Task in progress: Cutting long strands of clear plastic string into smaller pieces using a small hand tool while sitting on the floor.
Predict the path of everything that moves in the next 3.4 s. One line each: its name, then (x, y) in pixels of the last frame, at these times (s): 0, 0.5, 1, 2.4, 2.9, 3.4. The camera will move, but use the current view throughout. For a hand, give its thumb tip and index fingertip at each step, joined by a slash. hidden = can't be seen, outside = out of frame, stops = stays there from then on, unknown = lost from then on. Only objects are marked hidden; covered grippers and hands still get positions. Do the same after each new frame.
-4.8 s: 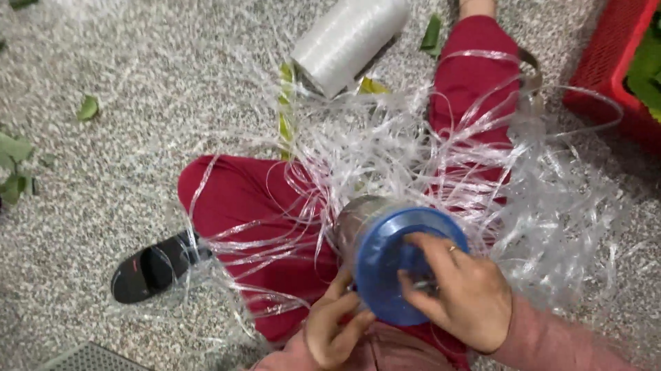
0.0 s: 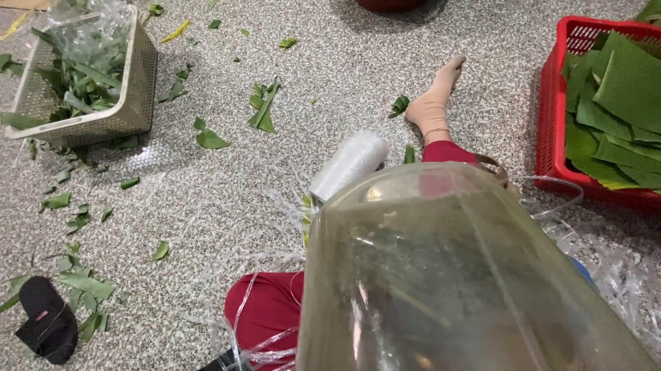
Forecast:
clear plastic pitcher of tea: hidden hidden (400, 302) (315, 310) outside outside
round blue plastic lid: hidden hidden hidden (318, 308) outside outside

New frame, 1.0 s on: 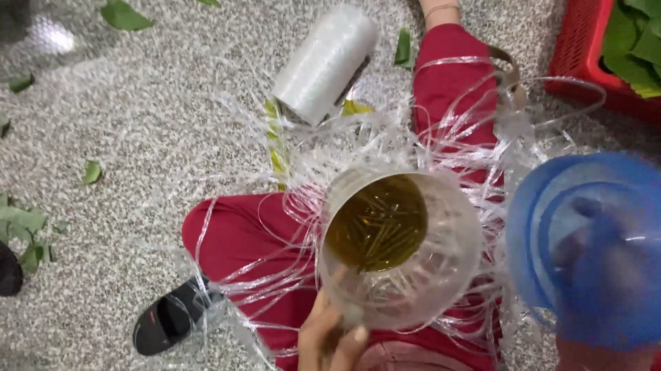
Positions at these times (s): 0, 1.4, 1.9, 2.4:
clear plastic pitcher of tea: (393, 239) (293, 246) outside outside
round blue plastic lid: hidden (297, 245) outside outside
left hand: (363, 336)/(368, 313) (258, 296)/(274, 301) outside outside

